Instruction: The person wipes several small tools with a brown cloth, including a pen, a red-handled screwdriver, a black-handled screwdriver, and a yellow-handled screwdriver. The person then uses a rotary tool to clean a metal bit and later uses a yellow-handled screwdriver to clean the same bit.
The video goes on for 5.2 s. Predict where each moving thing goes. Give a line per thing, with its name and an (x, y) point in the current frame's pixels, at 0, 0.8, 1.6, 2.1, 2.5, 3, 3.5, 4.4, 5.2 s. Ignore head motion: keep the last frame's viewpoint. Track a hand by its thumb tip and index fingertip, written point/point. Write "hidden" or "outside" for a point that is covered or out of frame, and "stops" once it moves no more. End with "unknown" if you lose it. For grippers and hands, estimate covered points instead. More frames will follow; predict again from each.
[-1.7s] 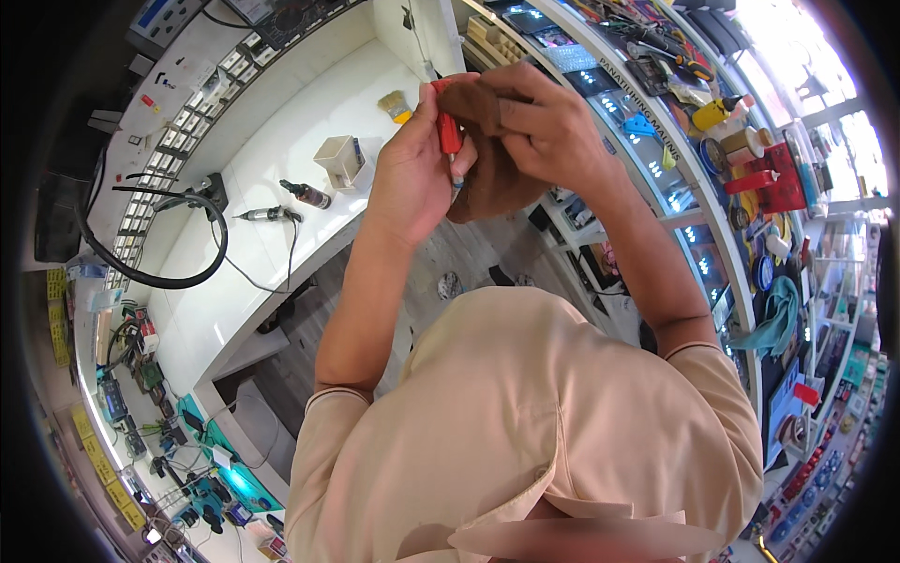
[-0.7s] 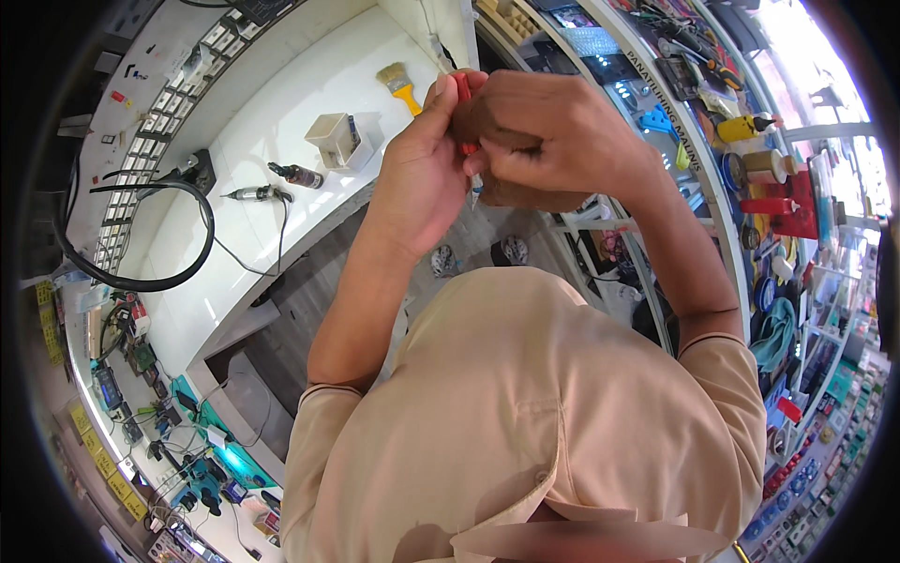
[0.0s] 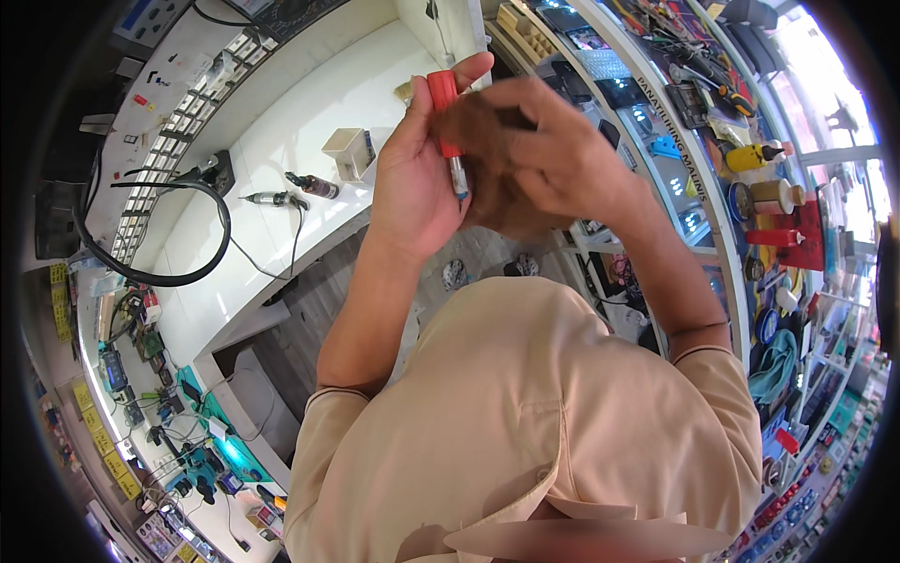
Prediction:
brown cloth: (495, 169) (496, 185) (466, 213) (494, 220) (526, 219) (536, 240) (590, 260) (610, 250) (561, 235)
red-handled screwdriver: (447, 127) (407, 108) (423, 129) (396, 127) (331, 145) hidden hidden hidden (367, 136)
black pen-shaped screwdriver: hidden hidden hidden hidden hidden hidden hidden (714, 29) (345, 136)
left hand: (411, 77)/(489, 69) (364, 82)/(424, 88) (416, 129)/(458, 108) (394, 130)/(409, 126) (343, 146)/(333, 135) (372, 134)/(360, 117) (702, 70)/(706, 60) (713, 18)/(703, 8) (346, 127)/(333, 120)
right hand: (520, 160)/(504, 156) (526, 188)/(520, 188) (455, 167)/(460, 161) (480, 176)/(478, 181) (529, 172)/(522, 174) (523, 191)/(517, 200) (584, 213)/(579, 223) (604, 206)/(598, 209) (553, 199)/(545, 198)

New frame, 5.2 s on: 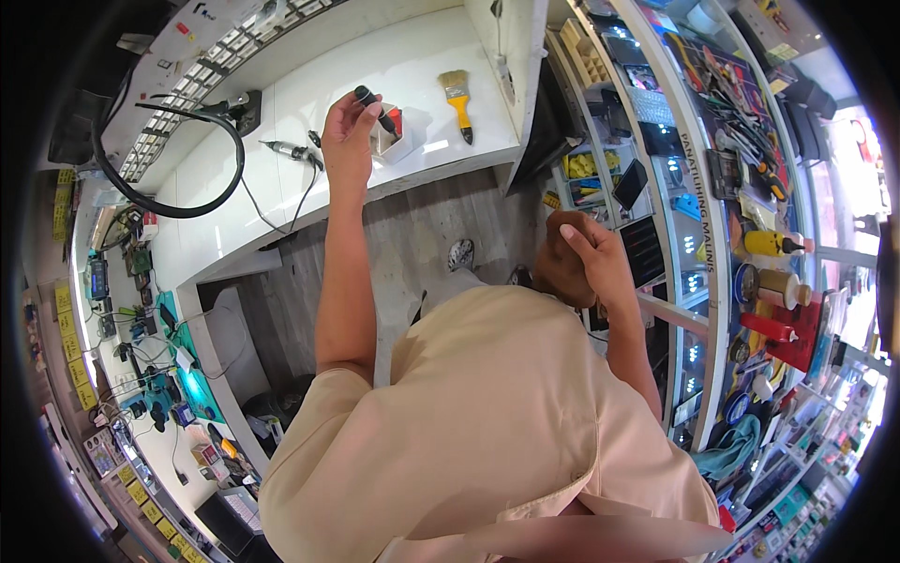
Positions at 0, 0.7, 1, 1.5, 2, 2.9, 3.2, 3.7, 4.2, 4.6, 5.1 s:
brown cloth: (562, 265) (493, 209) (473, 129) (522, 136) (574, 142) (454, 211) (526, 145) (425, 188) (475, 176) (420, 179) (479, 214)
black pen-shaped screwdriver: (377, 111) (373, 112) (427, 100) (486, 83) (525, 84) (397, 88) (367, 93) (370, 106) (355, 114) (349, 109) (385, 141)
left hand: (380, 103)/(369, 91) (351, 103)/(374, 83) (375, 79)/(443, 75) (428, 54)/(508, 60) (497, 71)/(523, 61) (352, 56)/(399, 60) (303, 55)/(339, 84) (321, 65)/(362, 103) (318, 78)/(327, 109) (283, 64)/(325, 96) (355, 122)/(381, 119)
right hand: (564, 228)/(557, 224) (513, 178)/(515, 166) (483, 140)/(468, 116) (522, 88)/(509, 55) (587, 24)/(555, 17) (445, 123)/(445, 121) (411, 152)/(428, 142) (398, 133)/(412, 138) (468, 107)/(455, 104) (400, 116)/(390, 122) (458, 168)/(475, 187)

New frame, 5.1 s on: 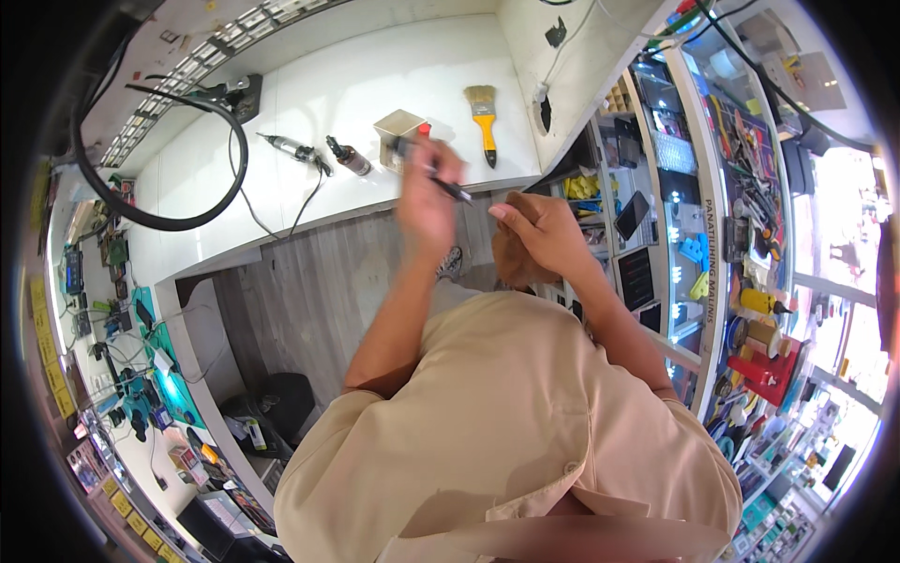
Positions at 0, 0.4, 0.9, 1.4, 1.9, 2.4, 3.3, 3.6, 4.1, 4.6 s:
brown cloth: (516, 256) (535, 265) (567, 275) (599, 302) (687, 226) (592, 197) (462, 199) (443, 264) (517, 235) (585, 275)
black pen-shaped screwdriver: (433, 172) (396, 134) (404, 137) (414, 141) (424, 145) stops
yellow and black screwdriver: (771, 242) (771, 242) (771, 242) (769, 247) (699, 190) (619, 152) (395, 103) (313, 114) (364, 91) (417, 111)
left hand: (404, 147)/(432, 147) (411, 138)/(403, 124) (508, 135)/(498, 116) (764, 245)/(769, 225) (706, 136)/(706, 170) (607, 125)/(601, 122) (352, 79)/(397, 84) (258, 75)/(302, 79) (381, 86)/(370, 82) (558, 126)/(549, 100)
right hand: (501, 207)/(511, 226) (538, 212)/(533, 216) (575, 226)/(565, 237) (612, 264)/(601, 257) (679, 241)/(678, 229) (609, 135)/(606, 122) (439, 150)/(445, 145) (432, 206)/(447, 213) (540, 197)/(535, 204) (594, 250)/(585, 243)

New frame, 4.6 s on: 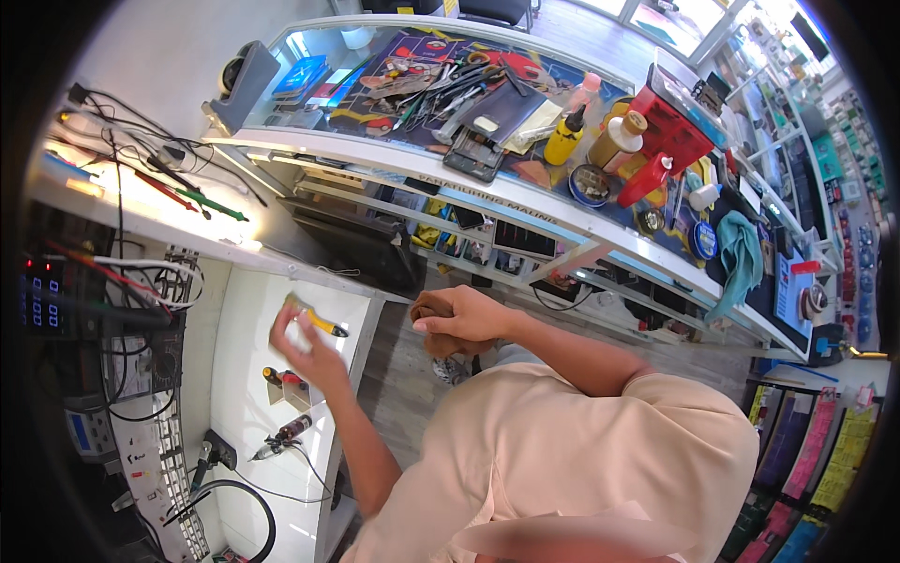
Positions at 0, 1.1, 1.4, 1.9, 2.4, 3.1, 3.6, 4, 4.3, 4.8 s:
brown cloth: (443, 338) (461, 311) (470, 316) (442, 349) (382, 384) (455, 448) (460, 472) (430, 525) (415, 550) (377, 534)
silver precision screwdriver with blue cap: hidden (422, 97) (352, 210) (271, 414) (315, 467) (414, 527) (424, 558) outside outside outside
left hand: (302, 314)/(285, 305) (419, 82)/(419, 83) (332, 198)/(337, 163) (243, 419)/(246, 380) (319, 468)/(300, 455) (414, 537)/(407, 530) outside/(414, 558) outside outside outside
right hand: (419, 326)/(421, 318) (450, 283)/(442, 277) (431, 299)/(442, 300) (369, 359)/(385, 355) (310, 455)/(289, 438) (426, 521)/(412, 516) (435, 551)/(426, 555) outside outside outside

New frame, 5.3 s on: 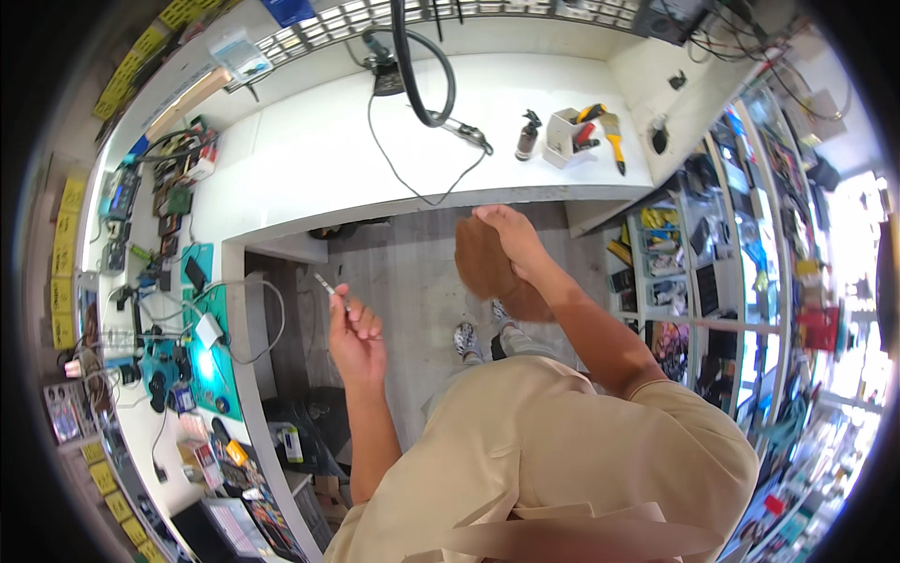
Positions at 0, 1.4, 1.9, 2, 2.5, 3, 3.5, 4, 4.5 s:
brown cloth: (488, 265) (322, 184) stops
silver precision screwdriver with blue cap: (332, 291) (294, 173) (276, 265) (274, 274) (251, 284) (240, 293) (246, 290) (236, 294) (228, 295)
gray corded rotary tool: (461, 129) (397, 178) (335, 239) (335, 248) (305, 268) (283, 279) (289, 264) (291, 263) (281, 268)
left hand: (331, 300)/(344, 290) (292, 178)/(310, 171) (263, 265)/(277, 239) (262, 275)/(273, 246) (242, 294)/(252, 260) (232, 301)/(241, 268) (240, 301)/(251, 269) (229, 307)/(232, 274) (217, 302)/(236, 272)
right hand: (481, 211)/(474, 217) (389, 194)/(396, 181) (379, 262)/(320, 219) (381, 270)/(320, 229) (344, 281)/(290, 251) (331, 283)/(265, 268) (328, 273)/(281, 256) (329, 267)/(278, 254) (322, 271)/(262, 262)

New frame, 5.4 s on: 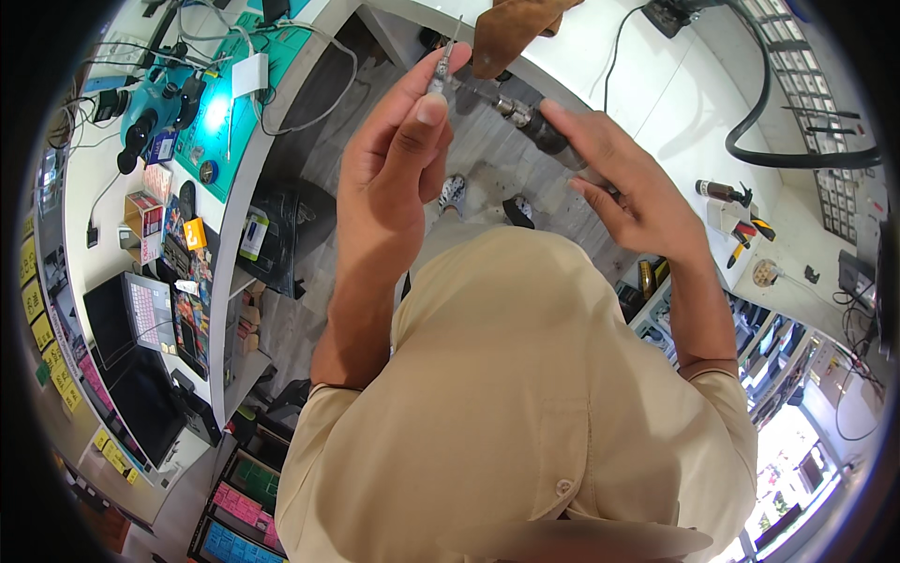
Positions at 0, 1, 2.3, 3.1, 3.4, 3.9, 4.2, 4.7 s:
silver precision screwdriver with blue cap: (436, 87) (440, 87) (438, 78) (426, 60) (457, 15) (544, 46) (578, 82) (519, 27)
gray corded rotary tool: (550, 137) (558, 131) (559, 130) (642, 109) (636, 129) (644, 69) (641, 74) (602, 131)
left hand: (444, 98)/(446, 65) (436, 100)/(457, 65) (450, 100)/(443, 54) (393, 46)/(456, 27) (436, 17)/outside (577, 53)/(540, 22) (571, 94)/(582, 72) (524, 31)/(537, 37)
right hand: (586, 188)/(545, 111) (591, 178)/(548, 99) (587, 174)/(550, 98) (629, 139)/(641, 65) (622, 166)/(636, 88) (604, 86)/(597, 59) (607, 98)/(610, 67) (607, 178)/(604, 87)

